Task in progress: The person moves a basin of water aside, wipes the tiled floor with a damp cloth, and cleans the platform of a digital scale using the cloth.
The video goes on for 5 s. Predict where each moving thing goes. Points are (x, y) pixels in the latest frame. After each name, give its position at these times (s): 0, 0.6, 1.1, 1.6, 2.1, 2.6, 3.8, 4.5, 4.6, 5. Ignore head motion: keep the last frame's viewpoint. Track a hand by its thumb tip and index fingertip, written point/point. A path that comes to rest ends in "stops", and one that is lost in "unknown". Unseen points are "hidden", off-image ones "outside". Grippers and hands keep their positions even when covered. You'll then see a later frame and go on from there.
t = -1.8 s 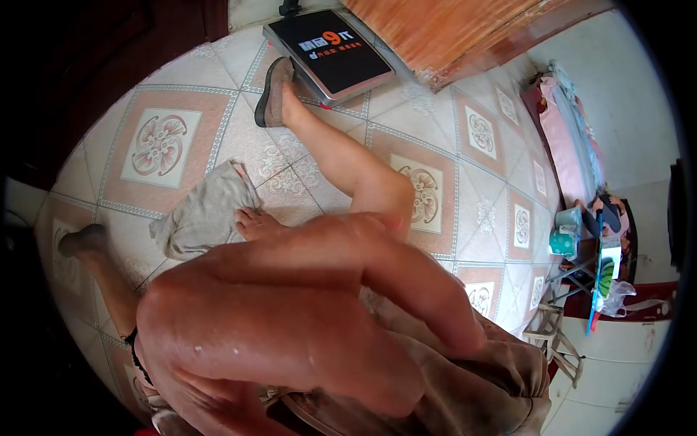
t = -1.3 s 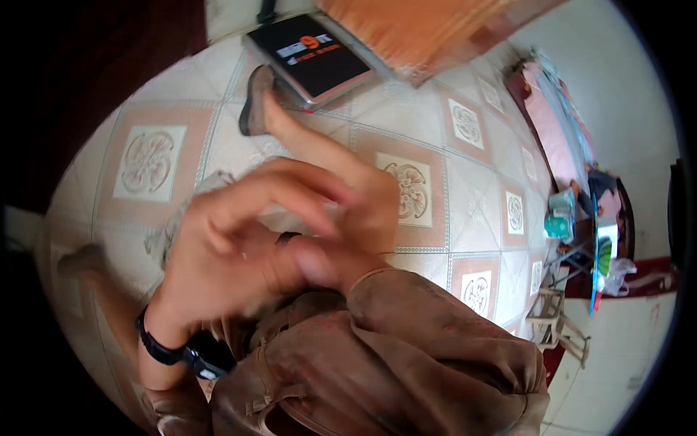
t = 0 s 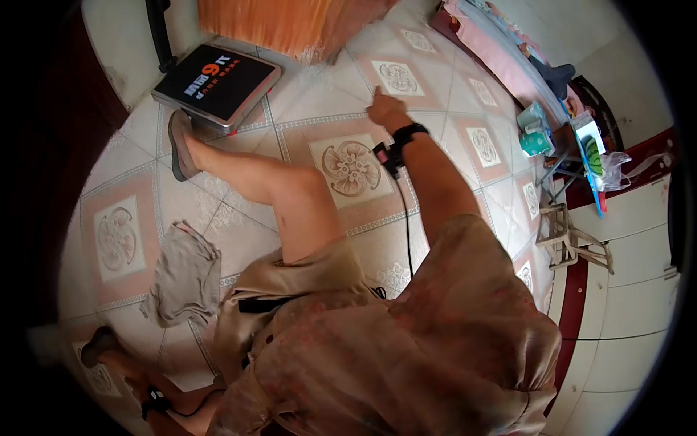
light grey cleaning cloth: (183, 277) (183, 277) (172, 270) (155, 267) (108, 244) (139, 277) (118, 223) (158, 292) (149, 287) (114, 241)
left hand: (138, 329)/(126, 324) (142, 335)/(124, 327) (179, 299)/(159, 284) unknown
right hand: (369, 108)/(378, 90) (301, 119)/(299, 107) (199, 263)/(189, 263) (189, 262)/(169, 252) (127, 237)/(116, 227) (172, 276)/(153, 262) (138, 206)/(128, 192) (180, 275)/(162, 269) (173, 271)/(156, 264) (135, 223)/(122, 210)

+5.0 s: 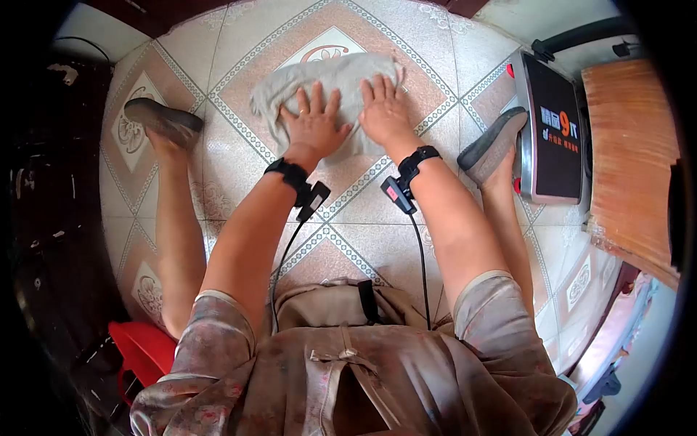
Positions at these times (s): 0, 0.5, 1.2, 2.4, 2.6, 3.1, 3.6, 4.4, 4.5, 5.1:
light grey cleaning cloth: (327, 100) (355, 157) (384, 158) (312, 213) (272, 193) (267, 201) (275, 225) (269, 185) (267, 183) (286, 132)
left hand: (347, 125)/(335, 90) (363, 201)/(362, 158) (392, 195)/(394, 154) (325, 249)/(306, 212) (290, 207)/(262, 177) (271, 223)/(253, 192) (266, 234)/(248, 197) (292, 195)/(282, 164) (295, 194)/(282, 163) (309, 129)/(285, 108)
right hand: (363, 111)/(367, 80) (384, 186)/(394, 155) (408, 180)/(427, 153) (347, 243)/(345, 210) (364, 252)/(360, 226) (367, 283)/(364, 259) (342, 334)/(326, 315) (419, 212)/(418, 188) (442, 208)/(445, 185) (520, 255)/(531, 241)

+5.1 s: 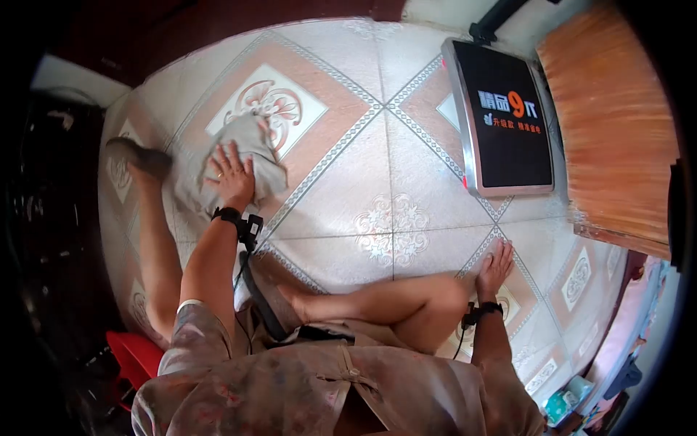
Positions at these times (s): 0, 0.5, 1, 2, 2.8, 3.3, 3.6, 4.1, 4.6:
light grey cleaning cloth: (231, 163) (342, 77) (387, 154) (376, 81) (405, 196) (423, 187) (410, 144) (475, 40) (501, 86)
left hand: (250, 158)/(229, 143) (369, 80)/(362, 58) (403, 189)/(415, 161) (397, 98)/(395, 73) (391, 238)/(418, 206) (417, 221)/(447, 201) (411, 152)/(424, 136) (476, 29)/(473, 16) (500, 113)/(516, 99)

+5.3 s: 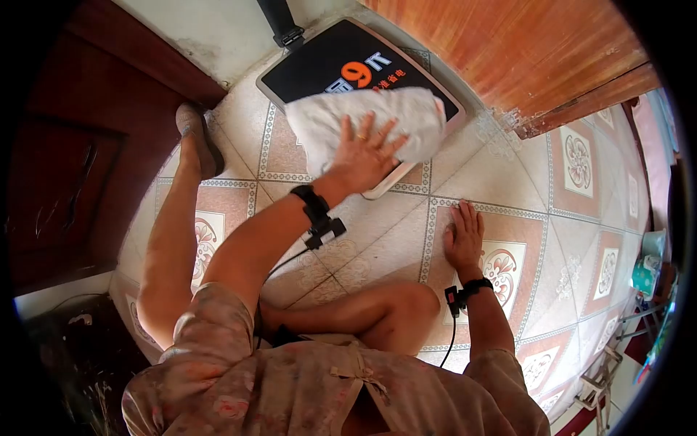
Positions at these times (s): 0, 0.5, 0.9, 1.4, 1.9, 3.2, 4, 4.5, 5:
light grey cleaning cloth: (365, 129) (332, 151) (314, 64) (401, 108) (306, 61) (305, 192) (357, 92) (335, 103) (418, 112)
left hand: (396, 161)/(406, 135) (303, 128)/(320, 118) (320, 25)/(320, 11) (436, 129)/(445, 107) (304, 71)/(304, 52) (297, 165)/(297, 155) (324, 144)/(322, 143) stops
right hand: (451, 230)/(455, 208) (453, 230)/(456, 206) (452, 229)/(455, 207) (452, 230)/(454, 208) (453, 229)/(455, 207) (338, 156)/(333, 150) (341, 100)/(343, 69) (348, 114)/(328, 96) (411, 127)/(406, 101)

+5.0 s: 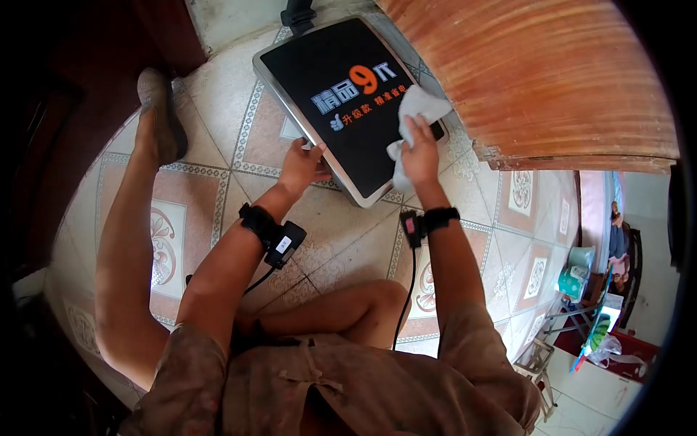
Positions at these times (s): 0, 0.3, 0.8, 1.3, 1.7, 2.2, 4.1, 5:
light grey cleaning cloth: (415, 131) (372, 140) (376, 136) (379, 138) (382, 137) (381, 137) (390, 210) (327, 283)
digital platform scale: (351, 104) (351, 104) (351, 104) (351, 104) (351, 104) (351, 104) (343, 124) (272, 208)
left hand: (324, 143)/(313, 141) (322, 143)/(306, 143) (283, 121)/(262, 115) (126, 67)/(151, 43) unknown
right hand: (404, 143)/(406, 118) (374, 182)/(365, 156) (374, 180)/(367, 157) (373, 185)/(370, 162) (372, 184)/(371, 160) (372, 182)/(370, 159) (414, 189)/(402, 176) (349, 256)/(331, 254)

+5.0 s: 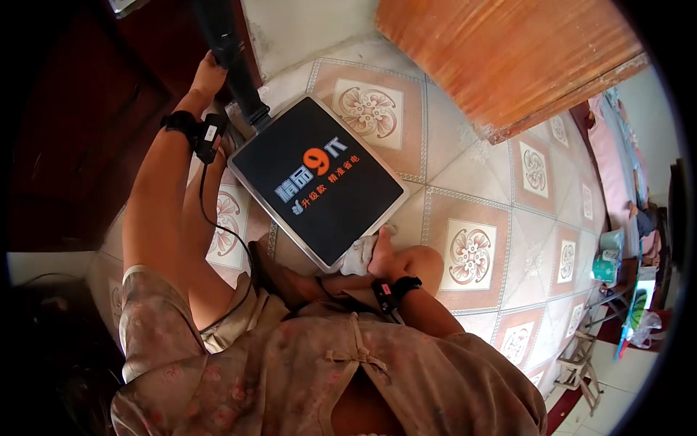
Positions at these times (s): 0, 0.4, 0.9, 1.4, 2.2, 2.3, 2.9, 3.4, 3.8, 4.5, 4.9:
light grey cleaning cloth: (365, 253) (375, 245) (387, 236) (350, 234) (339, 284) (347, 283) (383, 209) (362, 175) (336, 136) (379, 181) (356, 192)
digital platform scale: (319, 180) (308, 186) (308, 186) (308, 186) (308, 186) (308, 186) (308, 186) (312, 184) (303, 181) (305, 182) (309, 184)
left hand: (233, 56)/(231, 49) (222, 100)/(215, 89) (230, 185)/(228, 174) (217, 213)/(215, 201) (246, 231)/(244, 218) (250, 230)/(247, 217) (262, 203)/(253, 195) (263, 181)/(252, 185) stops
right hand: (381, 226)/(367, 229) (398, 224)/(402, 224) (424, 222)/(409, 213) (400, 212)/(372, 196) (403, 262)/(363, 238) (405, 260)/(364, 236) (419, 177)/(404, 169) (350, 198)/(350, 173) (323, 126)/(328, 106) (371, 163)/(381, 148) (344, 219)/(340, 196)

